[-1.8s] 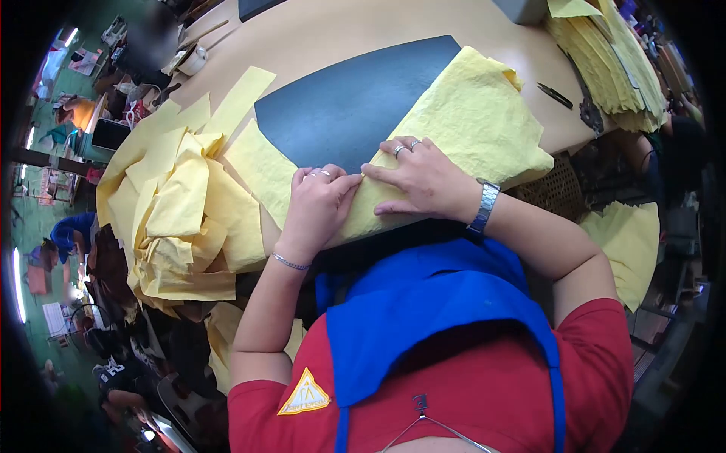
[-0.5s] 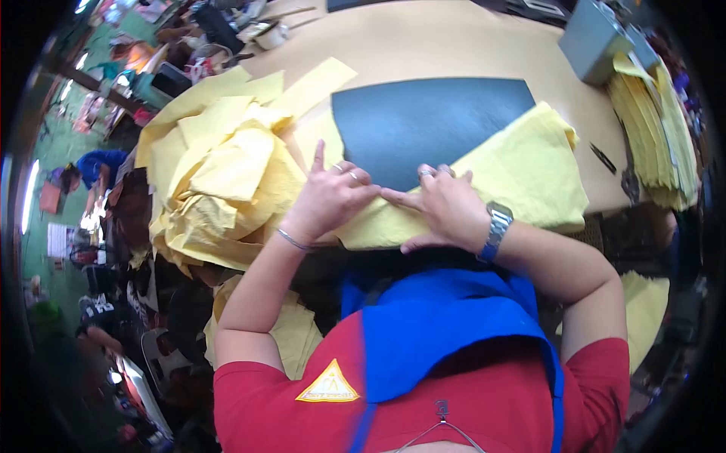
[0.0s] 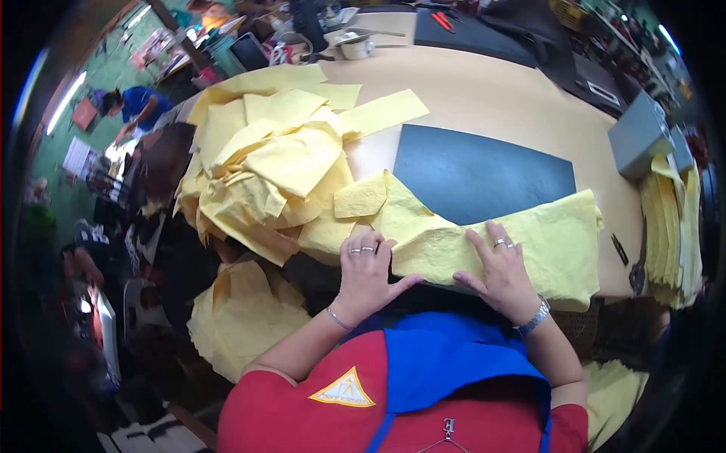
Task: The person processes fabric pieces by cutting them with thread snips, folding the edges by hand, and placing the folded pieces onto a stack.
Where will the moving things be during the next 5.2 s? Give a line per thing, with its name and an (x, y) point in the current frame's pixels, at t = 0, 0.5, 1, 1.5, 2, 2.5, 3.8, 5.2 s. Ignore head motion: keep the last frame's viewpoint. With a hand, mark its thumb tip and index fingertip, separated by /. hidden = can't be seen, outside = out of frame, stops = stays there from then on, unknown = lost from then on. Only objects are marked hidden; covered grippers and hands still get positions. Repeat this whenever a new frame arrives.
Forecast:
yellow fabric piece: (442, 249) (293, 260) (149, 318) (237, 322) (244, 302) stops
yellow fabric piece: (289, 153) (289, 153) (289, 153) (289, 153) (295, 150) (338, 95) (507, 149) (485, 154)
black thread snips: (619, 249) (619, 249) (619, 249) (619, 249) (619, 249) (619, 249) hidden (480, 209)
left hand: (418, 275)/(393, 245) (173, 235)/(183, 221) (107, 290)/(104, 292) (228, 266)/(240, 269) (293, 120)/(283, 117) (411, 82)/(402, 76) (467, 193)/(476, 152) (426, 198)/(423, 184)

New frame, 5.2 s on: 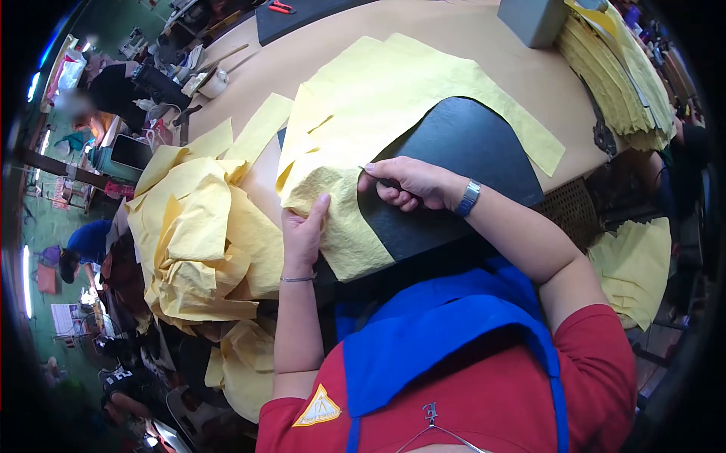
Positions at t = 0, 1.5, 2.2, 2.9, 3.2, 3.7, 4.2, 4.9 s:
yellow fabric piece: (363, 113) (369, 112) (338, 110) (327, 112) (327, 113) (326, 112) (328, 120) (356, 211)
black thread snips: (378, 177) (401, 142) (430, 141) (417, 135) (415, 136) (414, 136) (548, 99) (566, 102)
left hand: (325, 195)/(318, 181) (238, 215)/(245, 227) (385, 131)/(380, 131) (384, 131)/(380, 131) (384, 131)/(380, 131) (384, 131)/(381, 130) (361, 173)/(354, 130) (375, 233)/(343, 175)
right hand: (368, 165)/(364, 190) (388, 163)/(394, 139) (419, 121)/(404, 139) (411, 117)/(400, 133) (408, 118)/(397, 134) (408, 116)/(395, 134) (541, 98)/(549, 91) (504, 150)/(499, 140)

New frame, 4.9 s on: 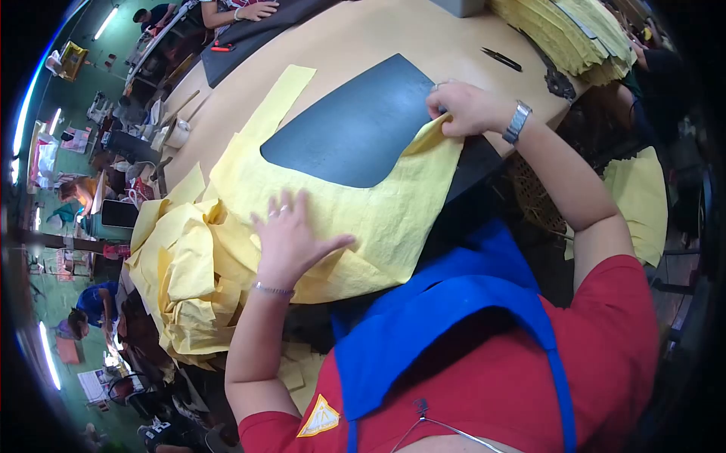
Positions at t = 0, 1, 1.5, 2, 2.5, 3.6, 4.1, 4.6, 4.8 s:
yellow fabric piece: (329, 221) (360, 214) (363, 219) (358, 221) (346, 223) (395, 177) (394, 189) (384, 200) (376, 208)
left hand: (340, 238)/(300, 191) (369, 172)/(374, 167) (368, 175)/(377, 170) (349, 174)/(356, 168) (332, 167)/(341, 161) (414, 222)/(387, 179) (358, 167)/(359, 158) (357, 168)/(356, 161) (341, 192)/(341, 186)
right hand: (449, 125)/(442, 117) (415, 153)/(414, 153) (416, 167)/(397, 155) (406, 176)/(390, 163) (391, 173)/(360, 161) (389, 120)/(382, 108) (389, 148)/(378, 132) (373, 186)/(363, 152) (371, 194)/(362, 158)

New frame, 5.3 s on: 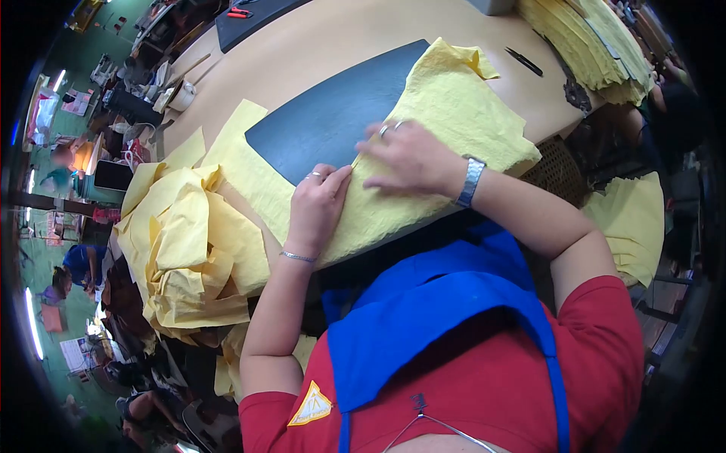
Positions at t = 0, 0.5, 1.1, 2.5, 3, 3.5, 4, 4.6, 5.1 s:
yellow fabric piece: (386, 198) (408, 159) (411, 155) (341, 220) (238, 356) (255, 400) (226, 379) stops
yellow fabric piece: hidden hidden hidden (183, 233) (183, 233) (183, 233) (175, 225) (182, 211) (218, 160)
left hand: (348, 178)/(347, 170) (323, 199)/(329, 192) (304, 204)/(311, 200) (291, 250)/(281, 252) (173, 438)/(171, 428) (199, 368)/(203, 369) (145, 258)/(142, 264) (133, 242)/(132, 250) (379, 187)/(381, 169)
right hand: (371, 187)/(367, 143) (358, 218)/(345, 174) (352, 231)/(335, 186) (354, 244)/(337, 192) (374, 146)/(365, 132) (374, 153)/(366, 142) (372, 156)/(366, 143) (370, 159)/(367, 145) (404, 92)/(383, 93)

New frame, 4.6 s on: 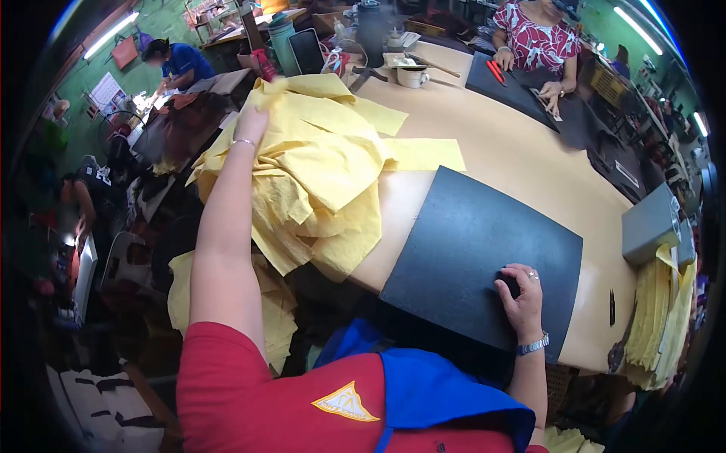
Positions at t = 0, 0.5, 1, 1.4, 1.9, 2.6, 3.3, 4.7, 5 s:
yellow fabric piece: (323, 142) (406, 156) (437, 208) (464, 193) (507, 210) (517, 227) (501, 223) (522, 238) (521, 217)
black thread snips: (611, 308) (611, 308) (611, 308) (611, 308) (611, 308) (611, 305) (593, 300) (529, 242) (546, 227)
left hand: (267, 110)/(256, 111) (490, 306)/(504, 298) (429, 223)/(427, 179) (417, 192)/(406, 155) (453, 242)/(450, 210) (464, 239)/(454, 219) (408, 220)/(406, 204) (466, 270)/(465, 258) (450, 238)/(453, 223)
right hand: (499, 283)/(507, 273) (556, 270)/(540, 252) (506, 274)/(524, 250) (538, 266)/(548, 253) (577, 293)/(591, 278) (609, 305)/(609, 306) (588, 293)/(590, 301) (530, 250)/(539, 230) (541, 229)/(530, 228)

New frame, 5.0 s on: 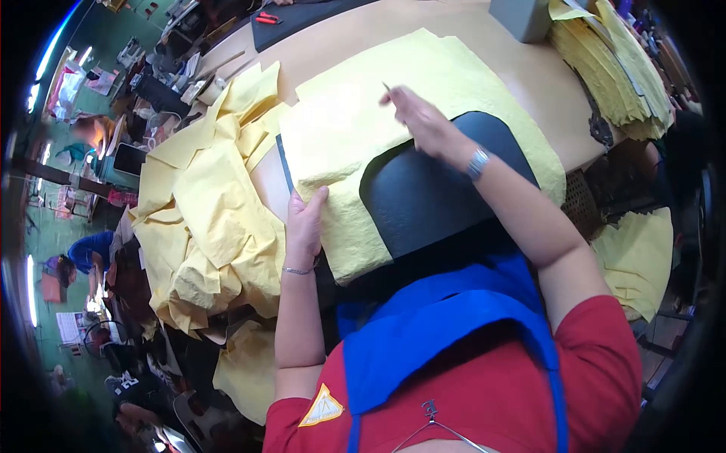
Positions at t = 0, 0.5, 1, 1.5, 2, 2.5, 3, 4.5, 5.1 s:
yellow fabric piece: (380, 102) (383, 104) (384, 103) (379, 106) (379, 117) (346, 108) (344, 107) (347, 106) (356, 121)
black thread snips: (390, 93) (387, 172) (386, 173) (386, 178) (411, 130) (459, 130) (444, 115) (458, 117) (561, 95)
left hand: (324, 187)/(319, 170) (320, 190)/(312, 171) (323, 191)/(313, 169) (321, 190)/(315, 170) (311, 218)/(286, 204) (403, 135)/(397, 128) (397, 124)/(395, 127) (399, 128)/(396, 125) (386, 107)/(339, 90)
right hand: (387, 99)/(384, 107) (377, 160)/(368, 183) (377, 161)/(372, 184) (380, 166)/(376, 190) (401, 147)/(411, 125) (450, 108)/(436, 121) (439, 101)/(426, 115) (454, 103)/(442, 118) (485, 107)/(493, 90)

